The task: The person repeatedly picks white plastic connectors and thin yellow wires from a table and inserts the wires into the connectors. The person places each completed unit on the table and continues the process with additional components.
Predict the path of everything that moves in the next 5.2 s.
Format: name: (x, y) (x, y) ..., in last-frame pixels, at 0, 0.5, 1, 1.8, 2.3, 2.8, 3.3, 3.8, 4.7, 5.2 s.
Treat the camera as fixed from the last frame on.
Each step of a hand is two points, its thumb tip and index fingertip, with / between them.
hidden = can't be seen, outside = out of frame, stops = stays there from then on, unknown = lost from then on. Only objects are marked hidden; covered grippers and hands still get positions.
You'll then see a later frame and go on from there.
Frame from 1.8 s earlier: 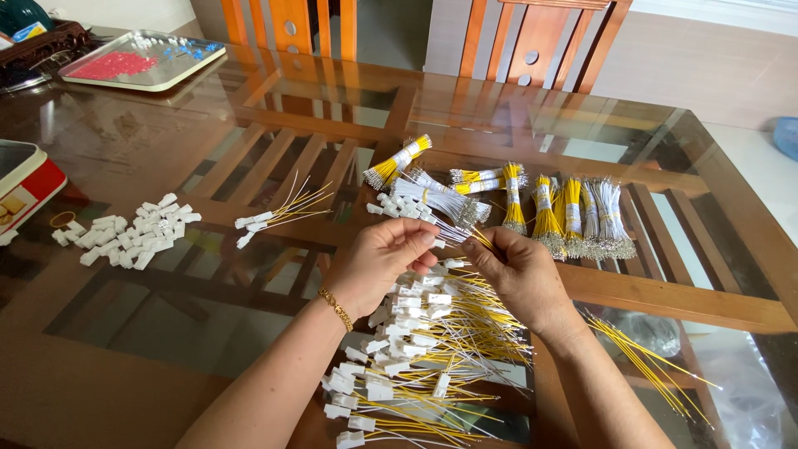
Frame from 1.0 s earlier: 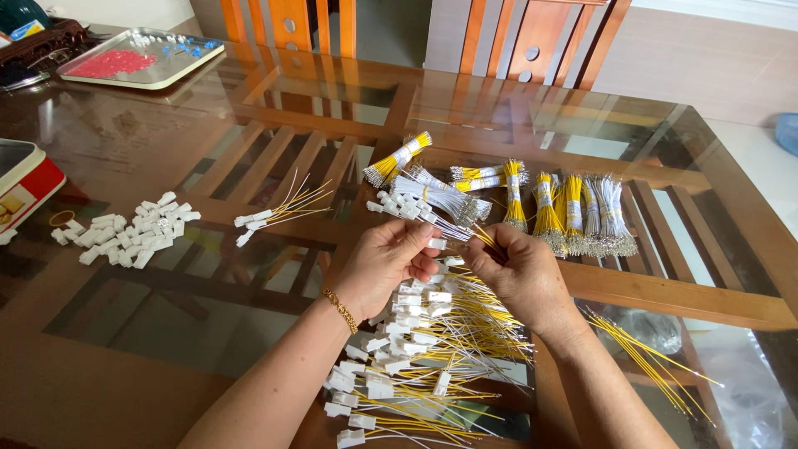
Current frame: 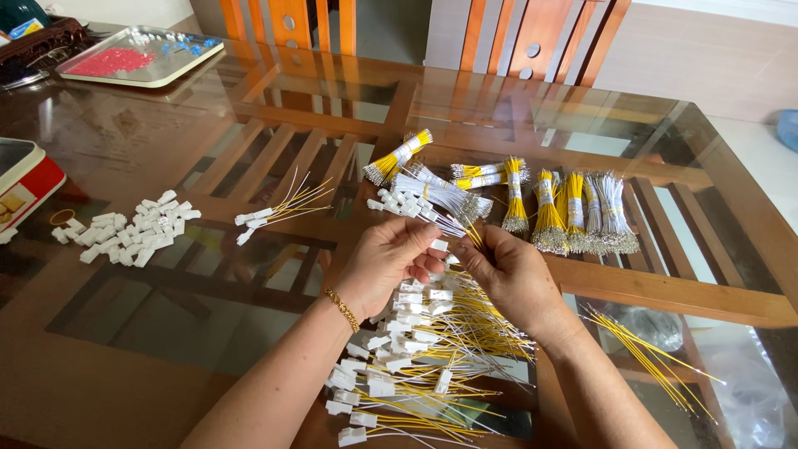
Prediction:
small bunch of yellow wires: (475, 237) (464, 247) (486, 231) (466, 246) (485, 242) (489, 243) (487, 242) (482, 238) (518, 216) (499, 226)
white connector with wire: (374, 205) hidden hidden (444, 245) (445, 248) (439, 246) (441, 246) (448, 252) hidden hidden
left hand: (432, 226)/(437, 235) (414, 211)/(417, 214) (381, 217)/(383, 209) (445, 240)/(450, 239) (440, 239)/(448, 234) (433, 236)/(440, 231) (435, 238)/(440, 233) (446, 244)/(449, 239) (401, 215)/(402, 210) (432, 236)/(430, 221)
right hand: (460, 253)/(461, 260) (464, 261)/(463, 274) (489, 240)/(482, 243) (466, 260)/(467, 254) (462, 253)/(464, 259) (465, 253)/(467, 258) (462, 255)/(462, 262) (465, 257)/(466, 266) (502, 222)/(497, 223) (477, 238)/(476, 239)

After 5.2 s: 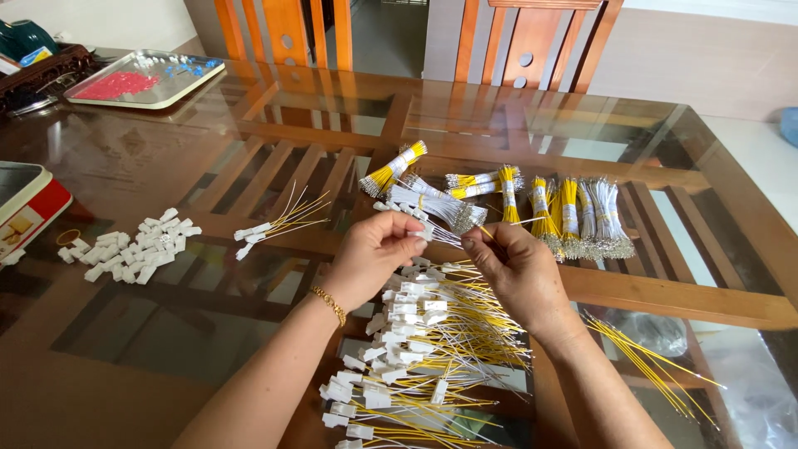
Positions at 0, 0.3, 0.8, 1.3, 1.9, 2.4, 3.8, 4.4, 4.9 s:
small bunch of yellow wires: (487, 233) (478, 249) (475, 241) (476, 240) (469, 253) (461, 250) (445, 259) (459, 250) (457, 247)
white connector with wire: (421, 234) (428, 242) (436, 250) (433, 249) (435, 252) (439, 263) hidden hidden hidden
white connector with wire: hidden hidden (380, 221) (380, 221) (380, 221) (380, 221) (380, 221) (404, 233) (424, 243)
left hand: (423, 244)/(421, 230) (430, 250)/(424, 238) (429, 250)/(434, 238) (430, 250)/(432, 238) (427, 252)/(430, 243) (440, 263)/(441, 253) (372, 228)/(377, 219) (409, 235)/(408, 229) (422, 232)/(432, 235)
right hand: (466, 245)/(465, 247) (469, 257)/(467, 254) (462, 255)/(461, 255) (458, 255)/(456, 262) (458, 259)/(465, 257) (460, 261)/(458, 263) (453, 271)/(450, 267) (461, 260)/(459, 257) (459, 257)/(457, 256)

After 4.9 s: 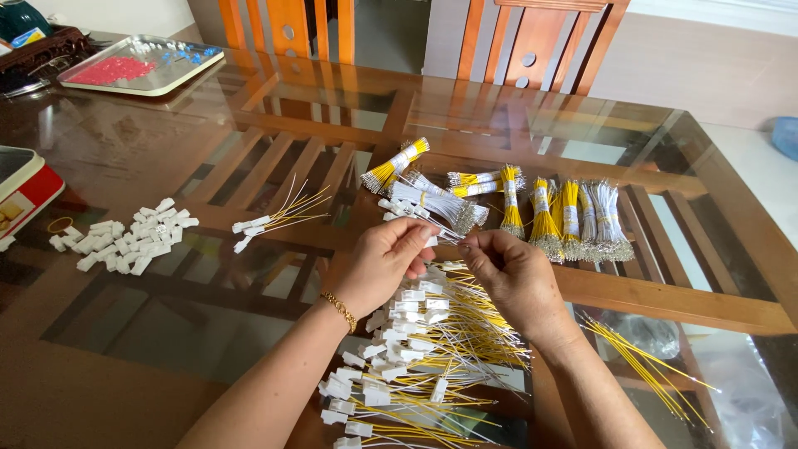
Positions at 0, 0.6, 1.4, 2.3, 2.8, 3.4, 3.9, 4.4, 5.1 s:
loose bunch of yellow wires: (638, 360) (638, 360) (638, 360) (638, 360) (608, 329) (544, 265) (499, 224) (540, 233) (504, 250)
left hand: (427, 230)/(436, 233) (428, 229)/(439, 237) (436, 234)/(445, 242) (443, 248)/(447, 259) (422, 234)/(429, 242) (413, 211)/(428, 195) (430, 198)/(438, 191) (444, 240)/(444, 234) (450, 250)/(456, 241)
right hand: (464, 256)/(461, 254) (470, 251)/(468, 257) (462, 258)/(461, 261) (595, 304)/(602, 293) (608, 339)/(617, 338) (549, 284)/(548, 287) (499, 236)/(489, 230) (520, 245)/(515, 245) (484, 263)/(485, 261)

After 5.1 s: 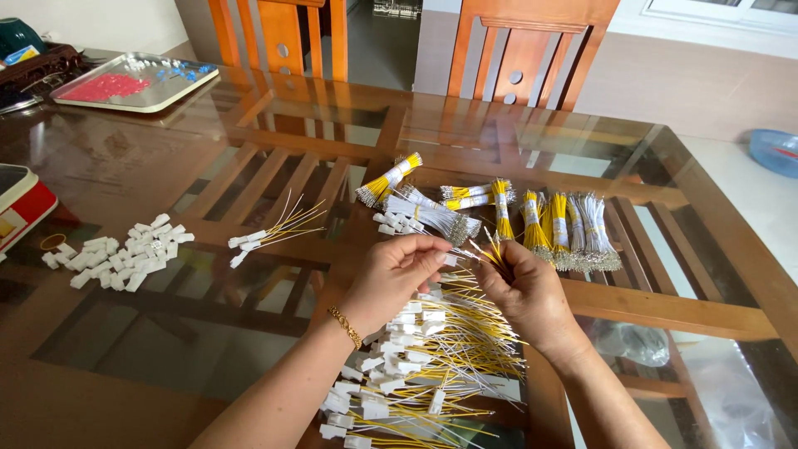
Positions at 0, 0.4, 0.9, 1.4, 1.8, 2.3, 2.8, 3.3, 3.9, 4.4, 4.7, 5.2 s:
loose bunch of yellow wires: (495, 257) (492, 261) (487, 259) (480, 263) (520, 232) (511, 236) (505, 249) (488, 259) (485, 264) (482, 263) (475, 266) (470, 265)
white connector with wire: (449, 259) (448, 262) (449, 266) (451, 271) (423, 279) hidden hidden hidden hidden hidden hidden hidden
left hand: (443, 258)/(448, 249) (442, 257)/(447, 250) (442, 259)/(448, 255) (447, 265)/(450, 260) (415, 277)/(420, 272) (402, 234)/(406, 222) (406, 236)/(407, 230) (434, 267)/(435, 252) (437, 268)/(436, 254) (436, 268)/(438, 253) (438, 272)/(439, 259) (438, 275)/(440, 263)
right hand: (475, 271)/(476, 269) (477, 277)/(481, 278) (470, 274)/(473, 278) (459, 281)/(469, 290) (508, 239)/(499, 249) (496, 249)/(498, 248) (473, 265)/(474, 260) (470, 267)/(470, 272) (457, 278)/(462, 283) (461, 279)/(464, 286) stops

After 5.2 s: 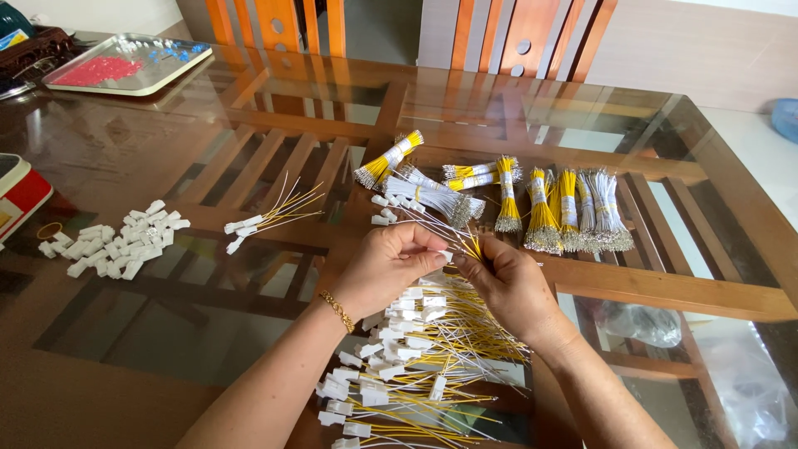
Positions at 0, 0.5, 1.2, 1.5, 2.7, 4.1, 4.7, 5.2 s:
loose bunch of yellow wires: (474, 249) (522, 220) (477, 243) (468, 245) (485, 243) (490, 237) (475, 246) (496, 234)
white connector with wire: hidden hidden hidden (418, 220) (437, 246) (441, 250) (447, 252) hidden
left hand: (442, 260)/(443, 248) (387, 220)/(395, 210) (397, 222)/(400, 217) (423, 229)/(430, 225) (433, 244)/(440, 229) (435, 252)/(443, 236) (442, 252)/(450, 240) (377, 228)/(380, 214)
right hand: (460, 266)/(466, 277) (513, 231)/(502, 238) (478, 248)/(474, 251) (472, 249)/(468, 252) (470, 254)/(468, 260) (475, 256)/(473, 258) (469, 259)/(471, 259) (491, 246)/(484, 257)

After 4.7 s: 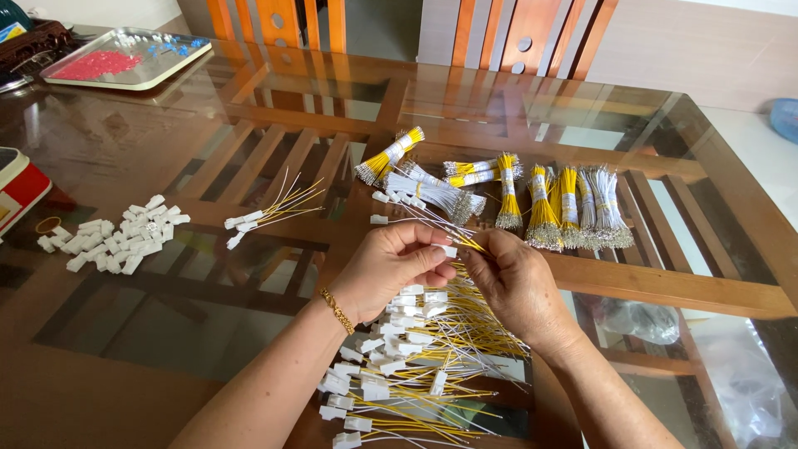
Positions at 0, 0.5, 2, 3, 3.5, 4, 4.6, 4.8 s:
loose bunch of yellow wires: (474, 244) (495, 232) (481, 246) (473, 249) (481, 248) (506, 222) (505, 228) (499, 236)
white connector with wire: (379, 220) (379, 221) (441, 244) (446, 252) (448, 250) hidden hidden hidden
left hand: (441, 250)/(449, 238) (376, 225)/(378, 212) (432, 240)/(441, 232) (436, 247)/(443, 238) (438, 249)/(445, 239) (413, 244)/(427, 240) (385, 208)/(381, 201) (383, 224)/(380, 215)
right hand: (468, 258)/(471, 258) (490, 244)/(484, 256) (470, 258)/(476, 250) (464, 262)/(465, 259) (467, 257)/(467, 256) (496, 235)/(491, 243) (485, 239)/(482, 238) (474, 241)/(473, 241)

